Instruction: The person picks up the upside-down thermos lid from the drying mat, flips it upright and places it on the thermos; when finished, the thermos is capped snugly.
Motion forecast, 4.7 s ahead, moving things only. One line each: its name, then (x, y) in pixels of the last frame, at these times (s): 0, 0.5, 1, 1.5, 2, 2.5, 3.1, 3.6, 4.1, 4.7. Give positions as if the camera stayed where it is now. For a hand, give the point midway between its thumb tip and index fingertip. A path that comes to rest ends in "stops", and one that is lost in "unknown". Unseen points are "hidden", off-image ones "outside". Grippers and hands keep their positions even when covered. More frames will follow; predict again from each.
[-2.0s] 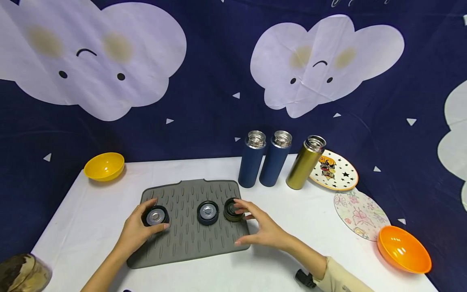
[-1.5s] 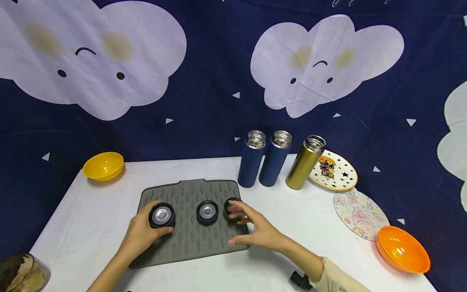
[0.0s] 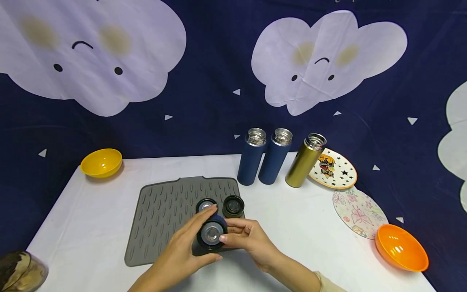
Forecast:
blue lid with silver top: (212, 232) (219, 231) (220, 237) (219, 246) (215, 242) (211, 241) (215, 217) (234, 189) (267, 178) (285, 185)
blue thermos: (252, 157) (252, 157) (252, 157) (252, 157) (252, 157) (252, 158) (268, 182) (272, 207) (271, 212) (273, 214)
left hand: (220, 233) (213, 222) (220, 235) (228, 245) (223, 241) (219, 242) (223, 219) (241, 190) (274, 180) (291, 186)
right hand: (219, 231) (224, 234) (229, 245) (229, 249) (254, 155) (253, 151) (267, 177) (270, 203) (271, 206) (272, 207)

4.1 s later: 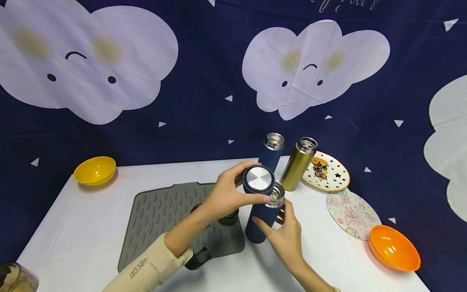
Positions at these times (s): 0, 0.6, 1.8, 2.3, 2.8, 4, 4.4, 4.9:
blue lid with silver top: (258, 180) (276, 187) (272, 191) stops
left hand: (265, 182) (282, 188) (278, 190) (276, 189) (279, 192) (278, 189) (281, 193) (281, 192)

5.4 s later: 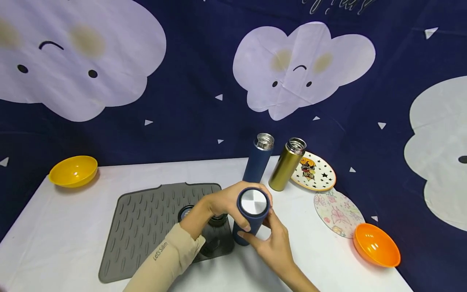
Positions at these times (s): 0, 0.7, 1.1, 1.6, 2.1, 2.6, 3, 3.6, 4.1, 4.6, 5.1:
blue lid with silver top: (253, 203) (240, 217) (256, 174) (242, 147) stops
blue lid with dark printed top: (185, 213) (185, 213) (185, 213) (185, 213) (187, 219) (186, 216) (203, 225) (216, 227) (209, 239) (214, 237) (213, 236)
blue thermos: (247, 224) (229, 240) (239, 202) (235, 172) (236, 171) (245, 168) stops
left hand: (262, 217) (249, 234) (223, 190) (181, 210) (192, 218) (191, 215) (208, 224) (210, 226) (214, 234) (223, 238) (218, 234)
right hand: (249, 219) (238, 228) (245, 192) (237, 163) (238, 165) (239, 185) (210, 223) (220, 229) (218, 245) (222, 243) (264, 156)

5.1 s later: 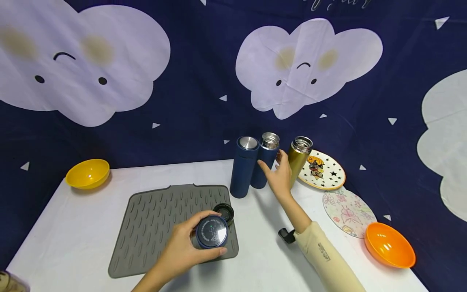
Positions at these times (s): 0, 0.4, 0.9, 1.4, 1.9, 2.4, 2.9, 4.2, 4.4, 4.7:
blue lid with dark printed top: (212, 232) (211, 232) (215, 215) (243, 186) (270, 179) stops
blue thermos: (265, 161) (267, 163) (268, 193) (263, 201) (262, 205) stops
left hand: (223, 233) (222, 233) (226, 215) (254, 185) (279, 179) (277, 180) stops
right hand: (270, 155) (268, 153) (267, 185) (261, 195) stops

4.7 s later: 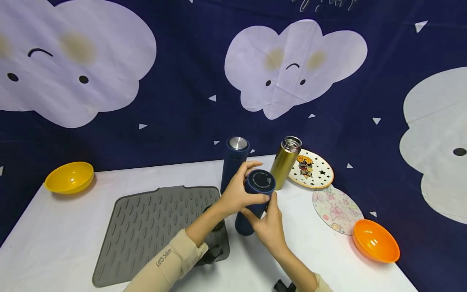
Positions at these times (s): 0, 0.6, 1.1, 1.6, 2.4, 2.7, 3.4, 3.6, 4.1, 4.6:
blue lid with dark printed top: (260, 182) (260, 181) (260, 181) (257, 184) (258, 182) (252, 192) (267, 174) (273, 155) (267, 145) (267, 145)
gold thermos lid: (217, 225) (217, 225) (217, 225) (217, 225) (217, 225) (217, 225) (217, 225) (217, 225) (212, 212) (211, 212)
blue thermos: (251, 211) (250, 214) (251, 211) (249, 211) (249, 212) (246, 215) (258, 195) (262, 179) (259, 169) (258, 170)
left hand: (265, 179) (266, 181) (264, 179) (265, 187) (265, 185) (258, 203) (235, 193) (219, 201) (214, 212) (216, 215)
right hand: (251, 199) (252, 198) (252, 197) (250, 197) (251, 199) (245, 205) (258, 186) (264, 169) (261, 160) (264, 171)

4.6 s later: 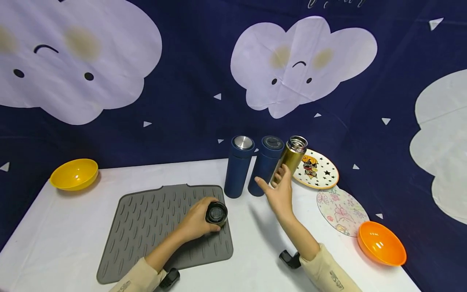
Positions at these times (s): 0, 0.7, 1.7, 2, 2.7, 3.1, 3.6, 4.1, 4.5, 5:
gold thermos lid: (216, 214) (220, 223) (218, 231) (216, 241) (210, 244) (201, 244) (196, 235) (204, 212) (228, 187) (272, 180)
gold thermos: (292, 158) (292, 158) (292, 158) (292, 158) (292, 158) (292, 158) (292, 170) (267, 199) (257, 208) (262, 212)
left hand: (220, 215) (225, 226) (214, 229) (221, 242) (223, 242) (214, 237) (208, 228) (216, 213) (239, 188) (276, 180)
right hand: (269, 171) (226, 228) (230, 240) (229, 250) (263, 197) (295, 162) (291, 163) (269, 194) (257, 205) (257, 206)

